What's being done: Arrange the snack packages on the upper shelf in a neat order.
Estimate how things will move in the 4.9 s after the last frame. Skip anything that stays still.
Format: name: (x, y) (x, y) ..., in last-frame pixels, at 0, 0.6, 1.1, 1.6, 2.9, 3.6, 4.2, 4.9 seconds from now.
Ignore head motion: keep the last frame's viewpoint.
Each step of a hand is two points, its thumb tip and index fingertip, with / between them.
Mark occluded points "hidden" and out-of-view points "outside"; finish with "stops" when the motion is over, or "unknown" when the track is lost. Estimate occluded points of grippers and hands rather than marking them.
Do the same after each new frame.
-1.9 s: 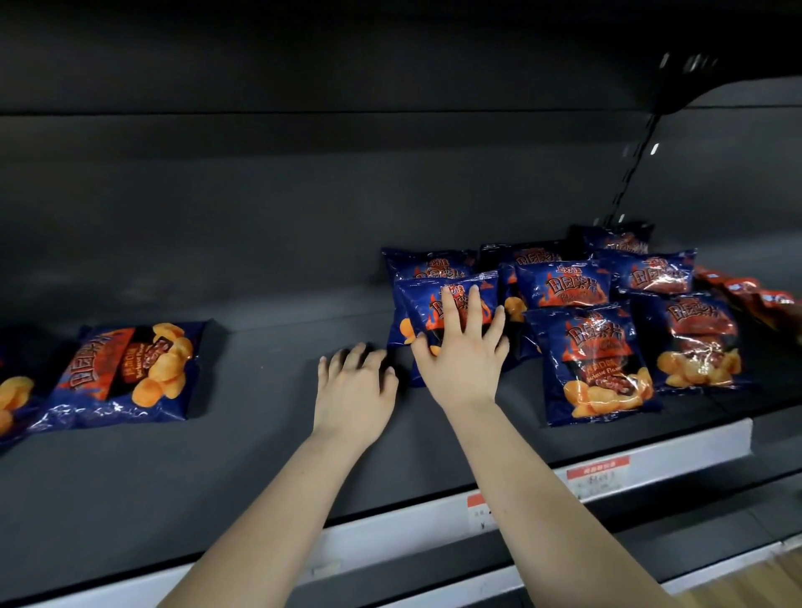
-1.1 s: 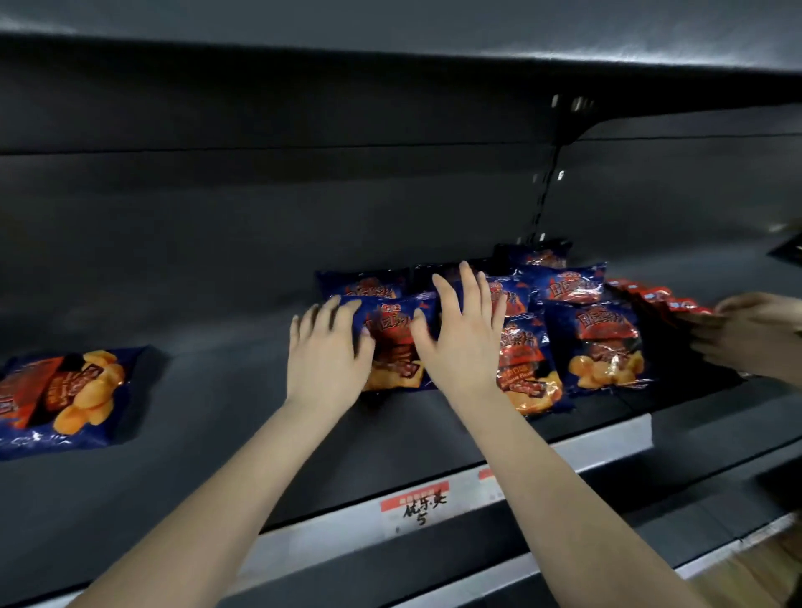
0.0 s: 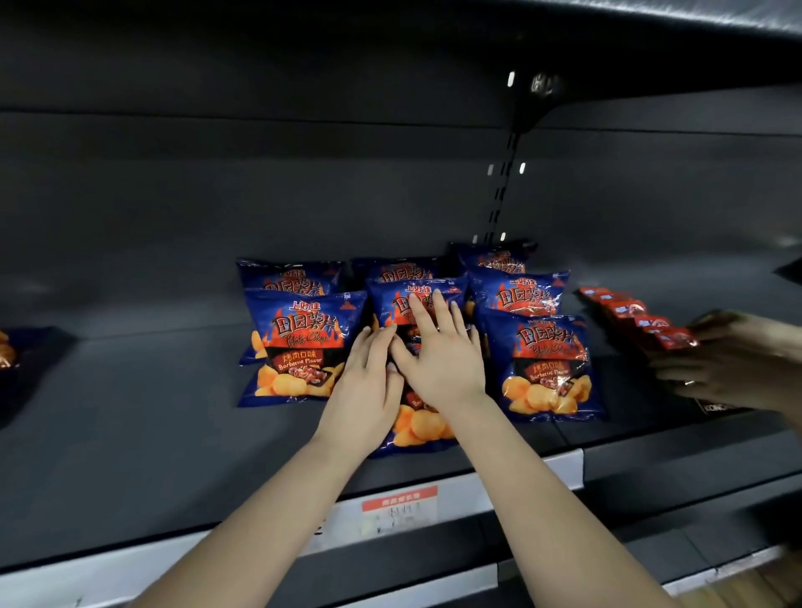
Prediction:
blue potato chip bag: (13, 357) (13, 357) (13, 357) (13, 357) outside outside (141, 345) (298, 395)
left hand: (391, 362)/(392, 318) (235, 362)/(234, 295) outside outside outside outside (70, 432)/(96, 389) (215, 416)/(235, 375)
right hand: (394, 331)/(413, 290) (259, 317)/(261, 272) outside outside outside outside (87, 355)/(142, 295) (248, 380)/(314, 357)

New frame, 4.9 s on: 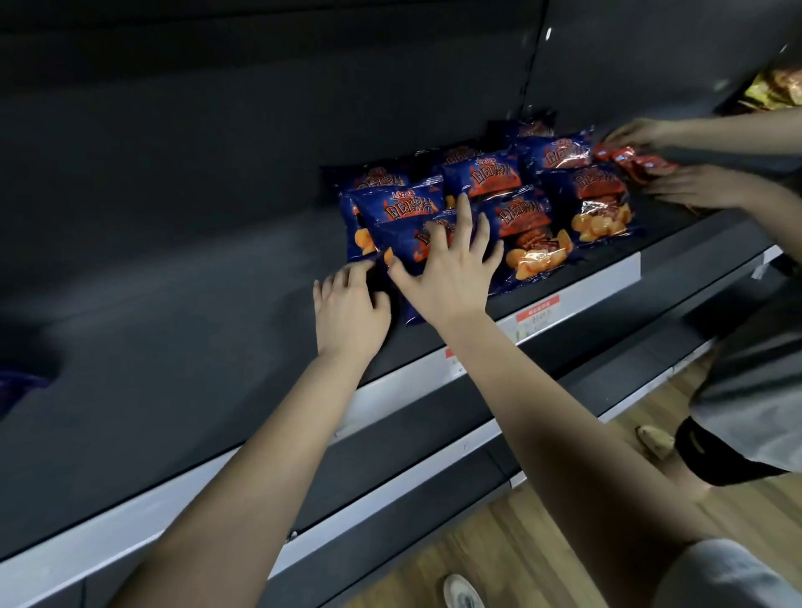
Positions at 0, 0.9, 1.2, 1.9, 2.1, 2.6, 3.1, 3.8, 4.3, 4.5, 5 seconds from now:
left hand: (372, 295)/(370, 263) (364, 300)/(358, 274) (363, 300)/(357, 275) (358, 303)/(351, 280) (356, 301)/(350, 279) (357, 300)/(350, 279) (327, 301)/(292, 265) outside outside outside outside
right hand: (394, 257)/(433, 231) (391, 257)/(413, 217) (392, 257)/(415, 214) (364, 239)/(387, 180) (362, 250)/(374, 194) (364, 251)/(371, 201) (291, 259)/(279, 216) outside outside outside outside

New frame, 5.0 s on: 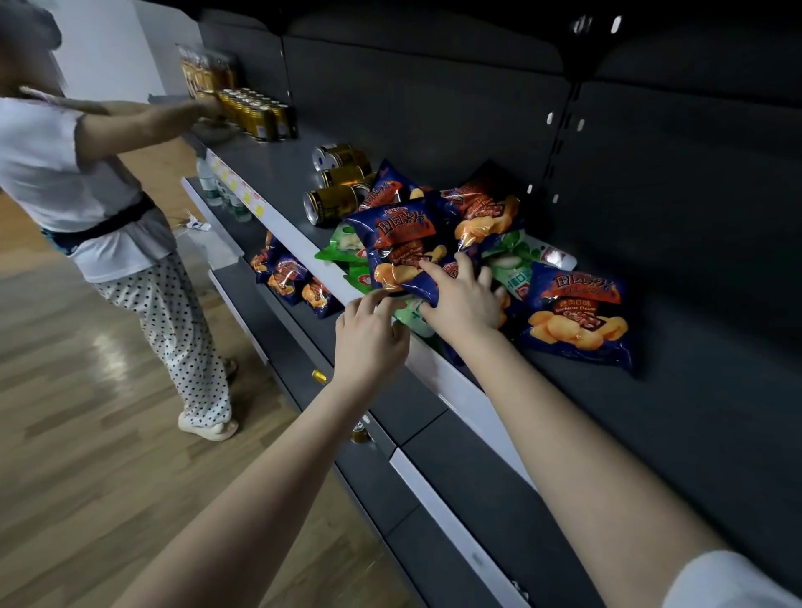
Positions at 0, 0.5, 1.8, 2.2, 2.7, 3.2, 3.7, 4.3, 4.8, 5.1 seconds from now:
blue potato chip bag: (470, 305) (473, 312) outside outside outside outside outside outside outside outside
left hand: (398, 320)/(401, 294) (445, 322)/(446, 300) outside outside outside outside outside outside outside outside
right hand: (420, 301)/(426, 256) (457, 316)/(459, 270) outside outside outside outside outside outside outside outside

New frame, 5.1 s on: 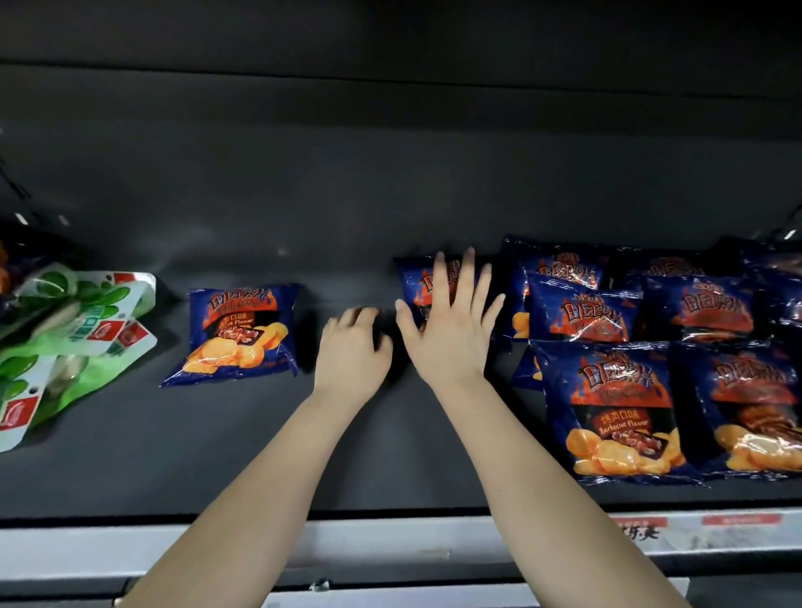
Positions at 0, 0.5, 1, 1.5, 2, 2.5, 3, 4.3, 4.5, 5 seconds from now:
blue potato chip bag: (239, 332) (239, 332) (239, 332) (239, 332) (239, 332) (237, 329) (245, 356) (438, 348) (458, 344) (466, 341)
left hand: (377, 337)/(375, 312) (375, 335)/(377, 311) (376, 336)/(373, 312) (253, 352)/(262, 331) (146, 423)/(141, 396) (157, 423)/(149, 395) (152, 423)/(148, 398) (398, 334)/(394, 311) (392, 334)/(393, 304) (391, 382)/(387, 349)
right hand: (402, 299)/(443, 255) (405, 304)/(440, 256) (397, 302)/(439, 253) (300, 304)/(324, 246) (181, 360)/(193, 304) (176, 370)/(201, 319) (203, 400)/(218, 347) (384, 386)/(463, 307) (423, 365)/(486, 300) (430, 347)/(470, 287)

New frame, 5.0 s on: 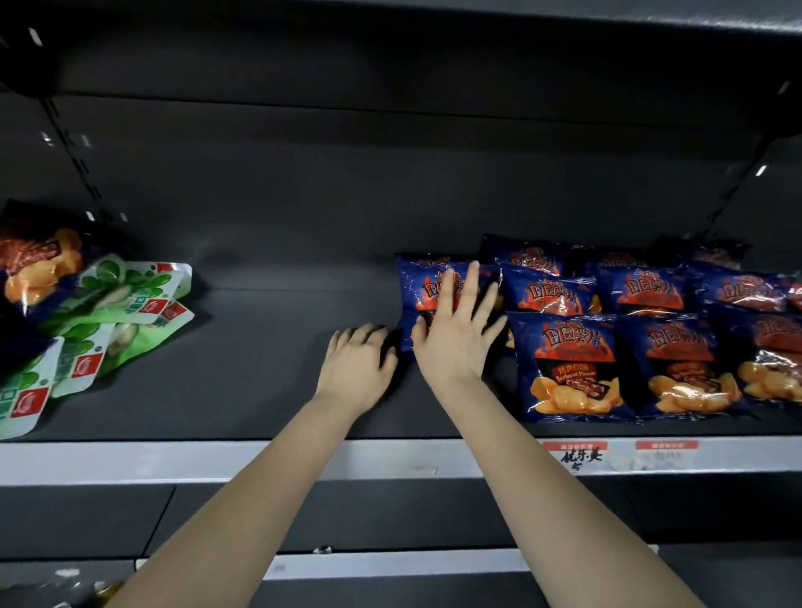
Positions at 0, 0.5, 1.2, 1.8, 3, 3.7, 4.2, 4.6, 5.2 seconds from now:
blue potato chip bag: outside outside outside outside outside outside outside outside (117, 282)
left hand: (389, 347)/(386, 323) (387, 348)/(387, 333) (388, 349)/(389, 330) (385, 350)/(386, 337) (272, 354)/(270, 332) outside outside/(5, 434) outside/(1, 442) (97, 301)/(95, 294)
right hand: (420, 318)/(452, 269) (405, 326)/(438, 274) (406, 329)/(440, 281) (407, 322)/(442, 276) (288, 318)/(303, 267) outside outside outside (106, 323)/(113, 247)

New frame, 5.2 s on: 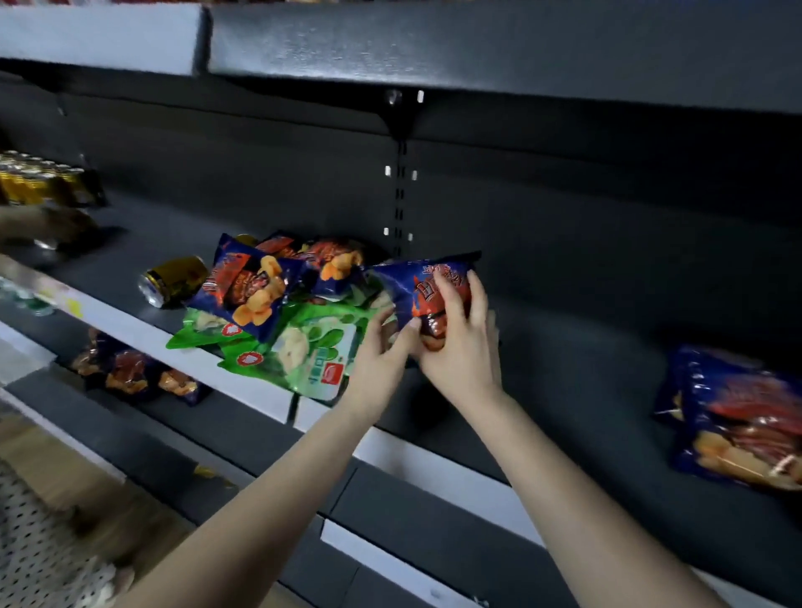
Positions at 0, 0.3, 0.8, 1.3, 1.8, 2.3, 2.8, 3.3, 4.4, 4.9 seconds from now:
blue potato chip bag: (429, 301) (523, 334) (669, 385) (763, 477) (786, 491) (773, 488) (768, 489) (768, 493) hidden hidden
left hand: (423, 317)/(406, 306) (511, 341)/(488, 325) (628, 368)/(622, 357) (654, 394)/(656, 380) (684, 427)/(671, 412) (680, 428)/(669, 411) (651, 424)/(647, 406) (654, 414)/(648, 396) (272, 365)/(273, 351) (154, 304)/(150, 284)
right hand: (412, 333)/(436, 272) (525, 364)/(556, 309) (675, 387)/(700, 367) (799, 482)/outside outside (714, 451)/(759, 411) (716, 452)/(766, 412) (720, 407)/(775, 369) (302, 342)/(311, 299) (175, 267)/(190, 223)

